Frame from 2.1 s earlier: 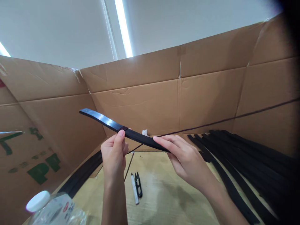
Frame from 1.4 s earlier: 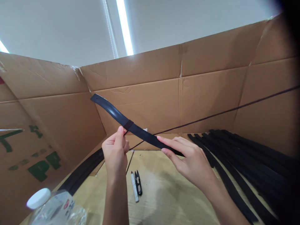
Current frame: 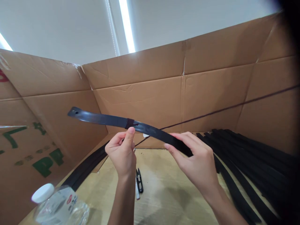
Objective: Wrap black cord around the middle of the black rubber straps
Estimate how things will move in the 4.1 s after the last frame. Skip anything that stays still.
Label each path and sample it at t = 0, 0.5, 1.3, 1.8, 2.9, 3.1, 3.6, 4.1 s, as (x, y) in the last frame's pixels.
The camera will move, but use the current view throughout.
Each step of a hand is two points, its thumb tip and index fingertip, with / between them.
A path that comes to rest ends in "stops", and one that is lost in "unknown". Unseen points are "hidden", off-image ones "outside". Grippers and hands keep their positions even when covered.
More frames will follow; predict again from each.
black rubber strap: (144, 129) (147, 133) (148, 132) (150, 135) (151, 129) (150, 134) (149, 132) (149, 131)
black cord: (202, 116) (201, 126) (201, 120) (207, 123) (205, 122) (204, 120) (200, 119) (200, 121)
left hand: (132, 129)/(131, 138) (133, 126)/(133, 135) (134, 127)/(126, 144) (134, 125)/(134, 135) (136, 126)/(138, 134) (135, 124)/(137, 134) (134, 126)/(128, 142) (136, 124)/(138, 134)

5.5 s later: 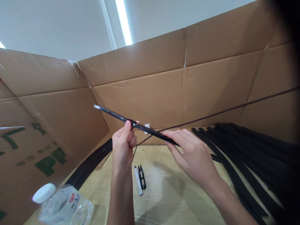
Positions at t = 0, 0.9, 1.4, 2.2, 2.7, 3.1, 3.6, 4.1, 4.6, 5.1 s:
black rubber strap: (148, 130) (145, 131) (148, 127) (152, 131) (154, 131) (150, 133) (151, 128) (154, 127) (153, 131) (151, 128)
black cord: (204, 118) (202, 123) (199, 123) (201, 123) (206, 120) (200, 132) (194, 125) (198, 122) (199, 124) (198, 122)
left hand: (133, 121)/(140, 123) (139, 122)/(142, 129) (132, 122)/(139, 132) (137, 122)/(133, 140) (142, 123)/(143, 135) (145, 129)/(146, 130) (136, 126)/(139, 136) (139, 124)/(140, 136) (140, 124)/(139, 137) (136, 124)/(132, 140)
right hand: (170, 142)/(163, 135) (168, 143)/(165, 141) (165, 145)/(164, 135) (164, 145)/(165, 135) (166, 141)/(168, 136) (165, 143)/(167, 142) (168, 144)/(169, 137) (171, 140)/(173, 135) (174, 140)/(174, 140) (170, 142)/(172, 133)

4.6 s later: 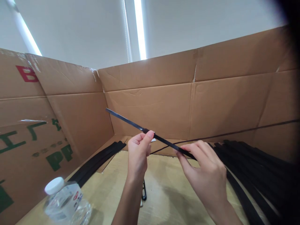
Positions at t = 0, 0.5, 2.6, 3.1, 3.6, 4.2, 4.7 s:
black rubber strap: (161, 139) (160, 136) hidden (112, 136) (131, 135) (141, 140) (147, 141)
black cord: (209, 137) (207, 135) hidden (221, 170) (223, 172) (219, 165) (231, 162)
clear plastic water bottle: (67, 202) (67, 202) hidden (183, 135) (188, 131) stops
left hand: (151, 131)/(147, 143) (148, 130)/(141, 145) unknown
right hand: (182, 150)/(181, 151) (178, 152)/(180, 144) unknown

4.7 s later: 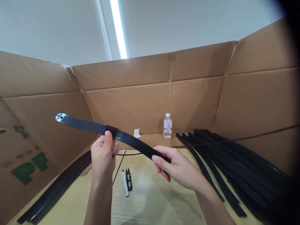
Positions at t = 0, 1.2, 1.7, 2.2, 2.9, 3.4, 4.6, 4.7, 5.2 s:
black rubber strap: (126, 138) (125, 143) (115, 146) (121, 141) (122, 140) (126, 138) (119, 139) (118, 138) (112, 141)
black cord: (187, 146) (189, 143) (184, 145) (184, 126) (182, 129) (186, 123) (186, 123) (186, 128) (181, 144)
left hand: (110, 132)/(107, 148) (107, 135)/(117, 133) (98, 141)/(102, 150) (105, 138)/(104, 149) (107, 136)/(106, 149) (115, 136)/(114, 145) (113, 142)/(112, 143) (111, 141)/(108, 148) (98, 136)/(95, 154)
right hand: (152, 157)/(154, 165) (153, 158)/(144, 146) (150, 162)/(144, 150) (154, 158)/(148, 147) (154, 156)/(150, 145) (161, 152)/(158, 146) (145, 155)/(143, 150) (145, 154)/(143, 150) (141, 171)/(133, 167)

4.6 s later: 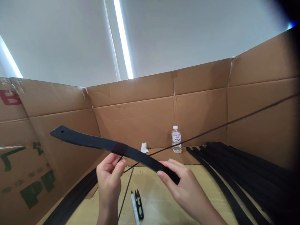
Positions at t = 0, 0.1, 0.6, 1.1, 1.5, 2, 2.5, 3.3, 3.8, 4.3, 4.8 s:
black rubber strap: (131, 153) (131, 153) (126, 156) (117, 162) (125, 160) (120, 159) (125, 152) (125, 162) (135, 160) (126, 163) (131, 162)
black cord: (199, 135) (200, 140) (197, 158) (200, 143) (199, 141) (198, 137) (197, 138) (197, 139) (198, 150) (197, 148) (197, 145)
left hand: (126, 157)/(125, 157) (124, 155)/(121, 163) (113, 150)/(109, 170) (105, 154)/(112, 151) (111, 155)/(119, 146) (116, 155)/(121, 144) (116, 153)/(113, 172) (119, 159)/(127, 162) (131, 153)/(126, 174) (122, 158)/(123, 158) (125, 154)/(124, 170)
right hand: (159, 171)/(156, 166) (159, 171)/(157, 166) (158, 191)/(148, 186) (158, 184)/(145, 167) (160, 179)/(153, 164) (161, 173)/(158, 167) (163, 172)/(163, 167) (159, 176)/(160, 177) (161, 170)/(167, 168) (157, 184)/(157, 181) (164, 171)/(158, 163)

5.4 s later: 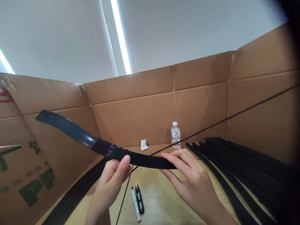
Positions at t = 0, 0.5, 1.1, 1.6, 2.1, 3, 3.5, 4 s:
black rubber strap: (132, 158) (137, 157) (140, 161) (130, 163) (124, 164) (128, 164) (133, 159) (132, 160)
black cord: (199, 132) (201, 140) (200, 146) (198, 138) (196, 150) (193, 140) (195, 146) hidden
left hand: (130, 154)/(120, 178) (137, 152)/(133, 168) (136, 155)/(132, 171) (126, 161)/(126, 166) (133, 161)/(129, 171) (130, 162)/(129, 164) (128, 153)/(125, 173) unknown
right hand: (166, 166)/(162, 157) (169, 165)/(165, 161) (173, 168)/(168, 166) (164, 175)/(162, 166) (165, 171)/(167, 167) (164, 171)/(162, 157) (167, 170)/(168, 170) (165, 170)/(163, 160)

